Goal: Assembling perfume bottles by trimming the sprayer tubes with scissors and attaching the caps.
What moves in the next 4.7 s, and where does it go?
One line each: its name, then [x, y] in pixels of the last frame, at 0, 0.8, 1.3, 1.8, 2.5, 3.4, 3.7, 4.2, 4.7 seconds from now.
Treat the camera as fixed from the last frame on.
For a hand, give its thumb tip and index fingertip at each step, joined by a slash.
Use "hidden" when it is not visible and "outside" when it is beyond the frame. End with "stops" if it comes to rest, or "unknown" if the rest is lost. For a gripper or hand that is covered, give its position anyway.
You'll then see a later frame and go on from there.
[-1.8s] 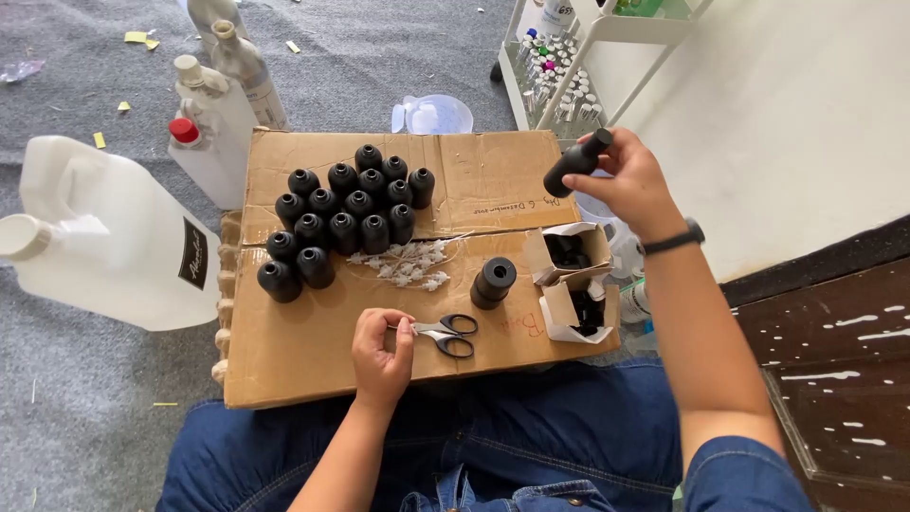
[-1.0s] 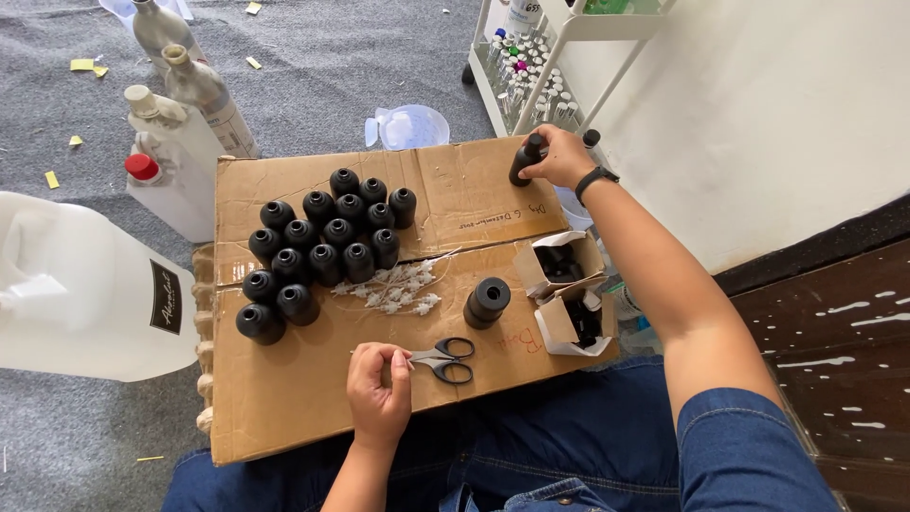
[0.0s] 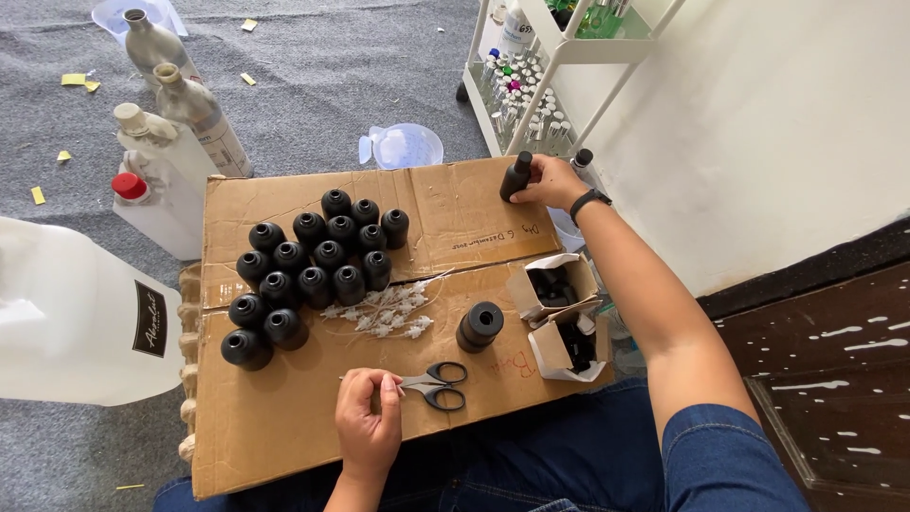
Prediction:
white sprayer pump with tube: hidden hidden hidden hidden hidden [387, 398] [409, 405] [434, 409] [433, 405]
short clear tube piece: [368, 380] [369, 381] [365, 384] hidden hidden hidden [389, 392] [402, 400] [392, 413]
left hand: [391, 382]/[400, 385] [393, 383]/[400, 388] [385, 378]/[393, 394] [349, 397]/[367, 404] [331, 405]/[342, 411] [376, 395]/[374, 383] [392, 394]/[394, 401] [424, 403]/[421, 391] [418, 415]/[420, 411]
right hand: [518, 201]/[516, 172] [519, 198]/[516, 171] [533, 196]/[543, 159] [452, 365]/[449, 349] [351, 344]/[352, 329] [385, 376]/[384, 360] [414, 395]/[415, 381] [430, 388]/[433, 371] [437, 384]/[439, 372]

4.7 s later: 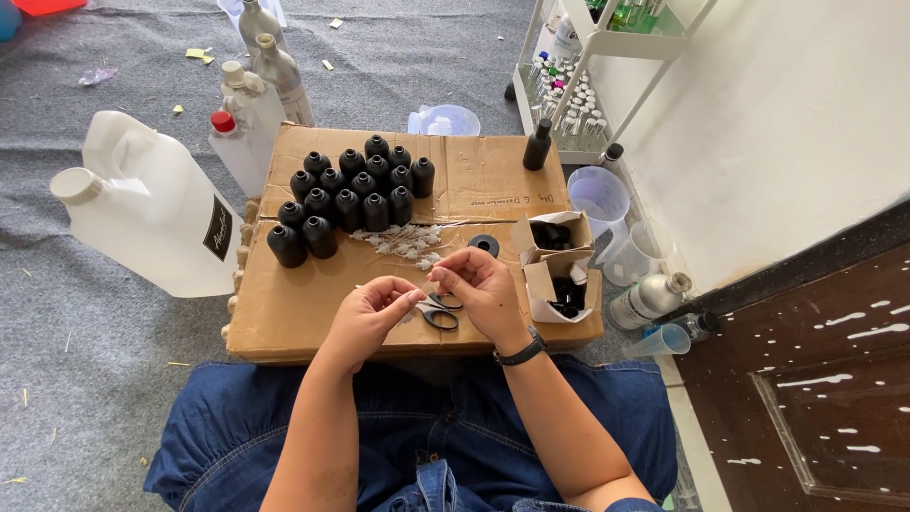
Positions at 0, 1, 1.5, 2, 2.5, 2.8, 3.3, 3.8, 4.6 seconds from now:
white sprayer pump with tube: [429, 289] [395, 314] [376, 331] [377, 310] [420, 275] [426, 244] [449, 225] [443, 247] [436, 261]
short clear tube piece: [397, 292] hidden hidden hidden hidden [422, 210] [440, 195] hidden hidden
left hand: [416, 295]/[420, 297] [397, 302]/[395, 301] [377, 315]/[371, 312] [385, 295]/[380, 292] [421, 271]/[420, 266] [435, 230]/[432, 222] [451, 207]/[444, 205] [441, 233]/[433, 227] [439, 240]/[429, 238]
right hand: [434, 271]/[438, 264] [394, 282]/[398, 279] [366, 294]/[370, 292] [380, 270]/[383, 269] [423, 259]/[421, 252] [435, 258]/[439, 227] [450, 237]/[455, 219] [448, 261]/[450, 245] [444, 269]/[445, 257]

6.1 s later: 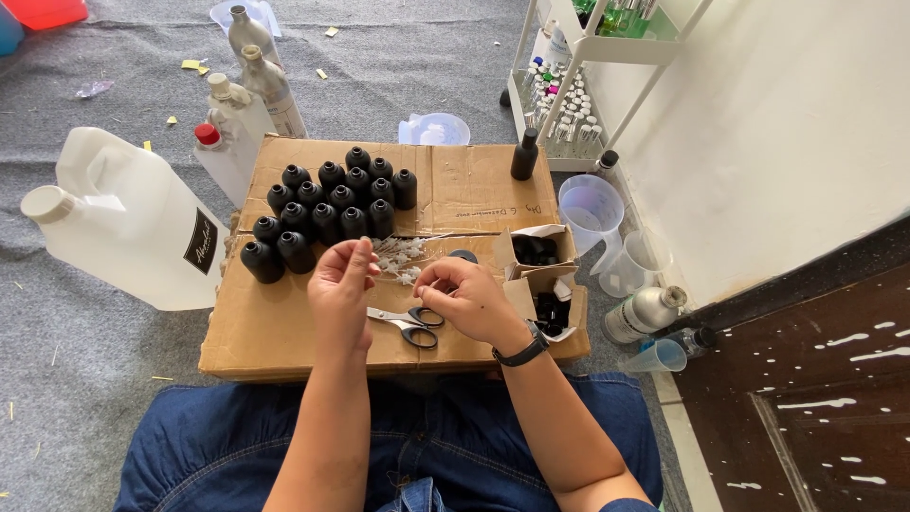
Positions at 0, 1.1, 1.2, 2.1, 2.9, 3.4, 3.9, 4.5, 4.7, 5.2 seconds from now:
white sprayer pump with tube: [418, 294] [411, 297] [413, 297] [419, 286] [428, 271] [429, 267] [436, 264] [407, 272] [398, 271] [403, 289]
short clear tube piece: hidden hidden hidden hidden [413, 290] [413, 295] [413, 301] [395, 244] [383, 241] [379, 266]
left hand: [364, 242]/[365, 247] [381, 250]/[382, 252] [380, 249]/[382, 251] [390, 252]/[388, 248] [419, 293]/[414, 278] [417, 297]/[415, 290] [416, 304]/[414, 297] [402, 266]/[400, 264] [395, 260]/[392, 263] [364, 248]/[363, 252]
right hand: [424, 292]/[419, 291] [414, 287]/[406, 287] [414, 285]/[406, 287] [416, 275]/[413, 277] [433, 258]/[438, 256] [433, 257]/[437, 256] [436, 253]/[440, 251] [404, 286]/[407, 268] [408, 279]/[403, 273] [413, 280]/[401, 290]

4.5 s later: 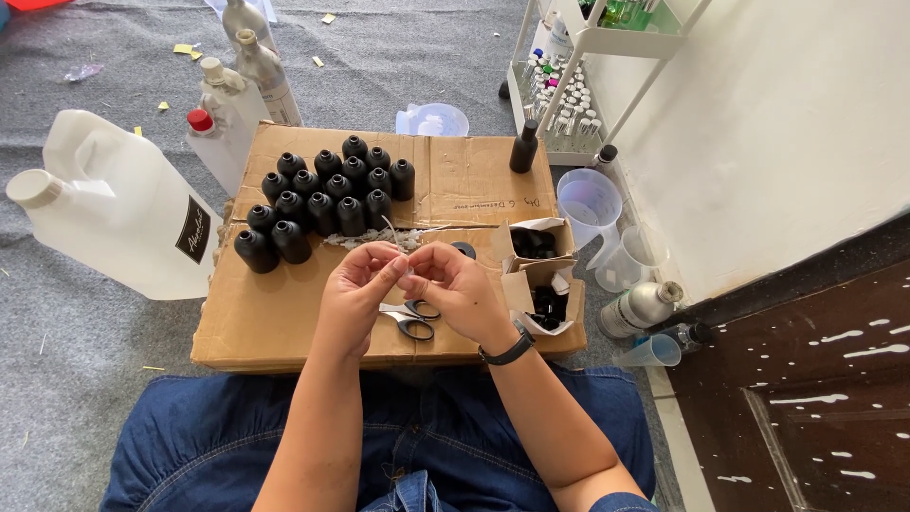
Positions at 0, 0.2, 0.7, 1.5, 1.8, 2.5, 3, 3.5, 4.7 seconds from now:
white sprayer pump with tube: [405, 266] [397, 264] [401, 283] [418, 273] [402, 260] [414, 292] [370, 274] [329, 284] [331, 280]
black-handled scissors: [401, 314] [401, 314] [401, 314] [401, 314] [401, 314] [401, 314] [401, 314] [394, 313] [430, 249]
short clear tube piece: [394, 238] [381, 234] [377, 259] [379, 249] [380, 245] [367, 249] [337, 238] [315, 232] [329, 231]
left hand: [401, 259]/[399, 258] [394, 253]/[391, 256] [362, 241]/[361, 245] [406, 268]/[411, 264] [400, 262]/[400, 264] [336, 240]/[347, 236] [344, 246]/[358, 243] [316, 246]/[317, 234] [325, 245]/[330, 235]
right hand: [403, 280]/[406, 262] [407, 273]/[402, 267] [412, 273]/[399, 284] [432, 257]/[413, 289] [412, 266]/[401, 263] [413, 275]/[404, 301] [396, 291]/[393, 288] [413, 320]/[418, 306] [437, 263]/[407, 271]

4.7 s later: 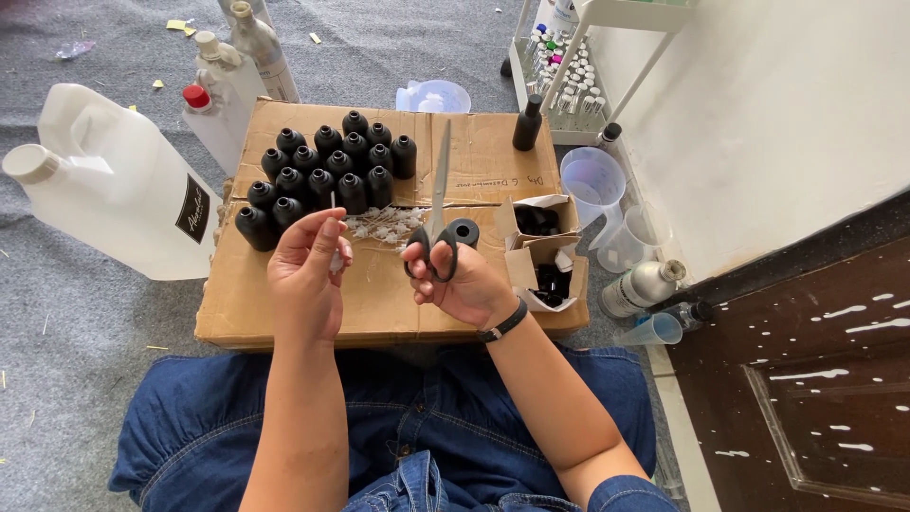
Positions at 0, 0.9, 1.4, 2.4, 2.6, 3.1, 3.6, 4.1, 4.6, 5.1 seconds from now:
white sprayer pump with tube: [336, 257] [357, 243] [343, 247] [333, 255] [333, 255] [325, 255] [332, 237] [383, 256] [396, 255] [391, 251]
black-handled scissors: [435, 225] [397, 245] [392, 258] [387, 260] [387, 261] [386, 256] [392, 292] stops
short clear tube piece: [333, 208] [370, 213] hidden hidden hidden hidden hidden hidden hidden hidden
left hand: [329, 222]/[334, 212] [369, 226]/[364, 215] [375, 223]/[371, 210] [363, 226]/[367, 213] [362, 226]/[367, 215] [350, 224]/[347, 208] [333, 219]/[329, 208] [369, 232]/[358, 229] [302, 219]/[292, 218] [274, 234]/[232, 201]
right hand: [442, 241]/[411, 249] [381, 281]/[386, 279] [375, 288]/[393, 296] [369, 288]/[396, 309] [366, 288]/[393, 309] [366, 285]/[386, 303] [405, 304]/[418, 292] [386, 272]/[390, 239] [386, 262]/[385, 249] [381, 258]/[378, 242]

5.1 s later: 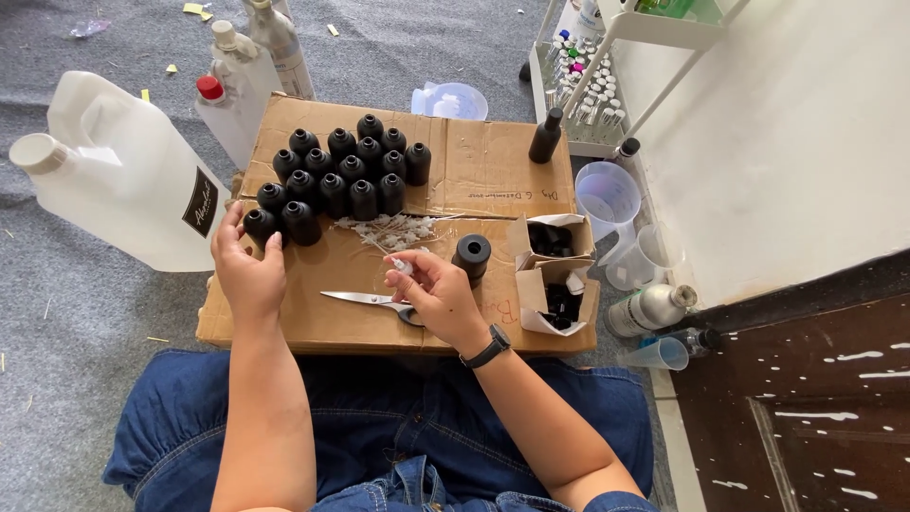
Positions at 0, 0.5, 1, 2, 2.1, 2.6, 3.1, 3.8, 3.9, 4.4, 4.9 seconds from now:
white sprayer pump with tube: [400, 266] [402, 262] [432, 244] [461, 232] [450, 236] [426, 243] [431, 265] [423, 271] [422, 272] [419, 270] [424, 277]
black open-neck perfume bottle: [262, 228] [263, 230] [362, 254] [404, 279] [403, 279] [404, 277] [400, 292] [395, 300] stops
left hand: [281, 239]/[240, 204] [293, 228]/[245, 207] [363, 254]/[348, 206] [400, 267]/[408, 249] [400, 267]/[407, 248] [391, 261]/[403, 248] [393, 266]/[406, 261] [387, 270]/[402, 270] stops
right hand: [390, 273]/[387, 255] [401, 267]/[400, 230] [428, 249]/[442, 234] [459, 241]/[480, 218] [448, 246]/[468, 221] [412, 276]/[427, 223] [432, 261]/[428, 253] [428, 271]/[429, 270] [426, 272]/[429, 270] [422, 275]/[422, 261] [427, 284]/[424, 273]

